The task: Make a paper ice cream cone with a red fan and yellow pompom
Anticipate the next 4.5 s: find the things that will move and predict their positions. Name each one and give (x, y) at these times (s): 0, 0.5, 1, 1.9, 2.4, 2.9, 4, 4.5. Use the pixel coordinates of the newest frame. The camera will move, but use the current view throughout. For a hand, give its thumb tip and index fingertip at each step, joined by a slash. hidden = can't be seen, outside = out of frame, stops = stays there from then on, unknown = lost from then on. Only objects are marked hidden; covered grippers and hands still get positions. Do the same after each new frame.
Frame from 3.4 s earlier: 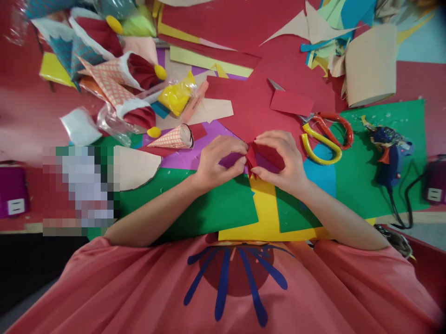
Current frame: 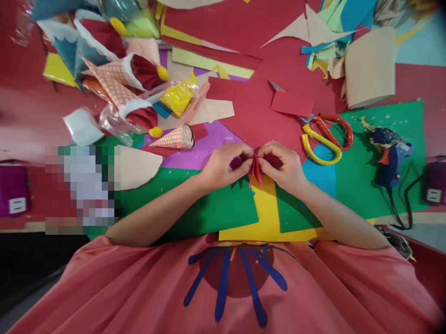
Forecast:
folded red paper fan: (256, 169) (253, 165) (256, 161) (257, 159) (257, 159) (257, 160) (256, 163) (257, 164)
left hand: (252, 159)/(250, 163) (248, 153)/(247, 157) (252, 156)/(248, 160) (251, 158)/(248, 160) (250, 161)/(246, 162) (250, 163)/(245, 164) (251, 165)/(243, 165) (251, 163)/(238, 166)
right hand: (257, 158)/(259, 164) (251, 162)/(261, 167) (252, 160)/(263, 166) (249, 162)/(266, 165) (250, 161)/(262, 165) (248, 165)/(265, 165) (254, 163)/(266, 167) (249, 164)/(263, 166)

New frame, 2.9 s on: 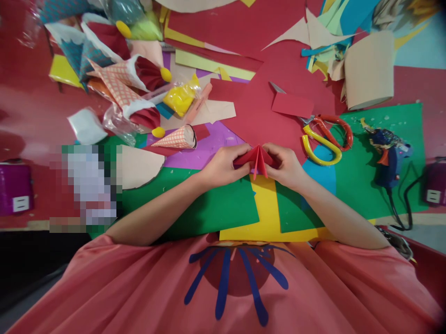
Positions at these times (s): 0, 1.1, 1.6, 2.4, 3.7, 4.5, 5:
left hand: (251, 163)/(246, 164) (252, 165)/(244, 165) (252, 163)/(239, 166) (249, 163)/(250, 164) (257, 168)/(254, 168) (255, 166)/(252, 165) (254, 165)/(251, 164)
right hand: (249, 165)/(266, 165) (255, 163)/(267, 167) (250, 164)/(264, 166) (256, 162)/(260, 165) (259, 169)/(258, 171) (257, 167)/(253, 166) (259, 166)/(257, 165)

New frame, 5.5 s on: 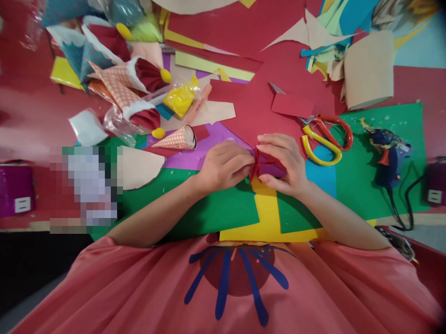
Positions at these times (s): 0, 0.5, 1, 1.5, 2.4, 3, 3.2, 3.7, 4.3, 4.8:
folded red paper fan: (256, 166) (254, 164) (254, 167) (256, 167) (249, 167) (250, 167) (250, 168) (261, 153) stops
left hand: (253, 165)/(252, 166) (251, 162)/(250, 164) (260, 178)/(260, 161) (257, 166)/(252, 168) (263, 156)/(248, 154) (258, 153)/(245, 158) (258, 157)/(249, 160) (260, 157)/(247, 162) (259, 156)/(249, 153) (254, 156)/(254, 151)
right hand: (259, 176)/(254, 149) (258, 168)/(255, 156) (256, 169)/(256, 168) (255, 167)/(255, 168) (249, 166)/(260, 171) (260, 160)/(262, 171) (258, 163)/(261, 173) (265, 155)/(264, 148) (256, 153)/(264, 157) (255, 155)/(262, 156)

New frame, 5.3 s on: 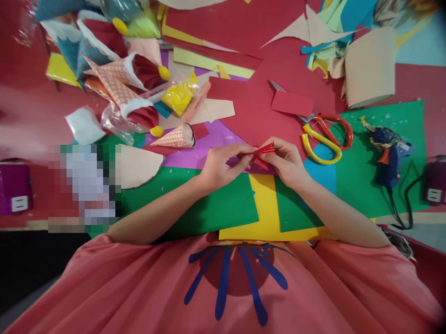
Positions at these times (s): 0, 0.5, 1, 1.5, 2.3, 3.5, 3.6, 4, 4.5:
left hand: (249, 155)/(256, 154) (253, 154)/(257, 151) (254, 150)/(248, 147) (252, 152)/(249, 150) (254, 149)/(243, 160) (247, 152)/(242, 162) (247, 150)/(242, 160) (256, 159)/(243, 169) (260, 161)/(239, 174)
right hand: (257, 153)/(260, 156) (259, 154)/(264, 154) (257, 154)/(263, 155) (260, 154)/(259, 150) (263, 146)/(255, 144) (251, 159)/(254, 157) (253, 157)/(255, 155) (257, 154)/(261, 153) (260, 150)/(260, 154)

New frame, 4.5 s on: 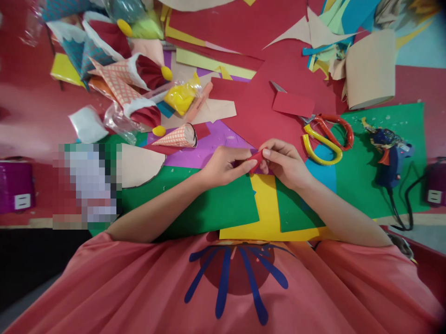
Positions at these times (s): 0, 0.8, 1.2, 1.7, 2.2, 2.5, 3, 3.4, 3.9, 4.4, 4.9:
folded red paper fan: (258, 159) (260, 154) (268, 147) (268, 147) (261, 153) (260, 160) (257, 159) (251, 152) stops
orange pen: (199, 103) (199, 103) (199, 103) (207, 103) (258, 129) (271, 149) (268, 149) (260, 139) (259, 148) (253, 150) (255, 150)
small checkered paper cone: (178, 137) (178, 137) (160, 138) (148, 140) (156, 142) stops
left hand: (261, 161)/(240, 174) (263, 161)/(248, 173) (223, 113)/(221, 112) (212, 111)/(201, 109) (244, 136)/(247, 133) (261, 153)/(252, 141) (260, 154)/(255, 149) (247, 147)/(243, 141) (253, 151)/(247, 150) (250, 153)/(251, 150) (249, 156)/(251, 152)
right hand: (261, 150)/(261, 153) (259, 155)/(262, 158) (270, 139)/(273, 144) (268, 138)/(272, 144) (258, 147)/(262, 156) (258, 153)/(257, 156) (254, 152)/(253, 155) (260, 157)/(254, 149) (255, 160)/(254, 161) (256, 156)/(256, 159) (256, 155)/(262, 152)

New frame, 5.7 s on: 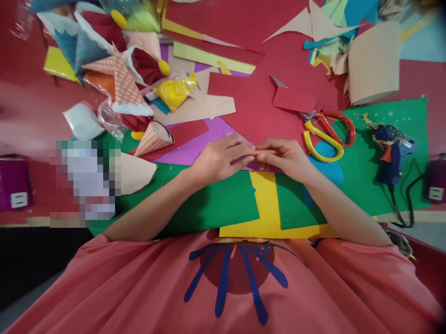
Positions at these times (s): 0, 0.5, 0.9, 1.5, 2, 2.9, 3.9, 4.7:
orange pen: (259, 152) (258, 152) (256, 152) (256, 152) (258, 147) (277, 104) stops
left hand: (252, 158)/(253, 158) (253, 158)/(248, 162) (250, 156)/(244, 163) (252, 155)/(246, 161) (250, 152)/(246, 155) (249, 151)/(245, 153) (255, 146)/(249, 142) (253, 158)/(256, 157)
right hand: (255, 157)/(251, 154) (253, 156)/(254, 159) (252, 156)/(256, 163) (251, 158)/(256, 164) (262, 145)/(255, 148) (261, 152)/(256, 145) (260, 151)/(257, 153) (258, 152)/(260, 155)

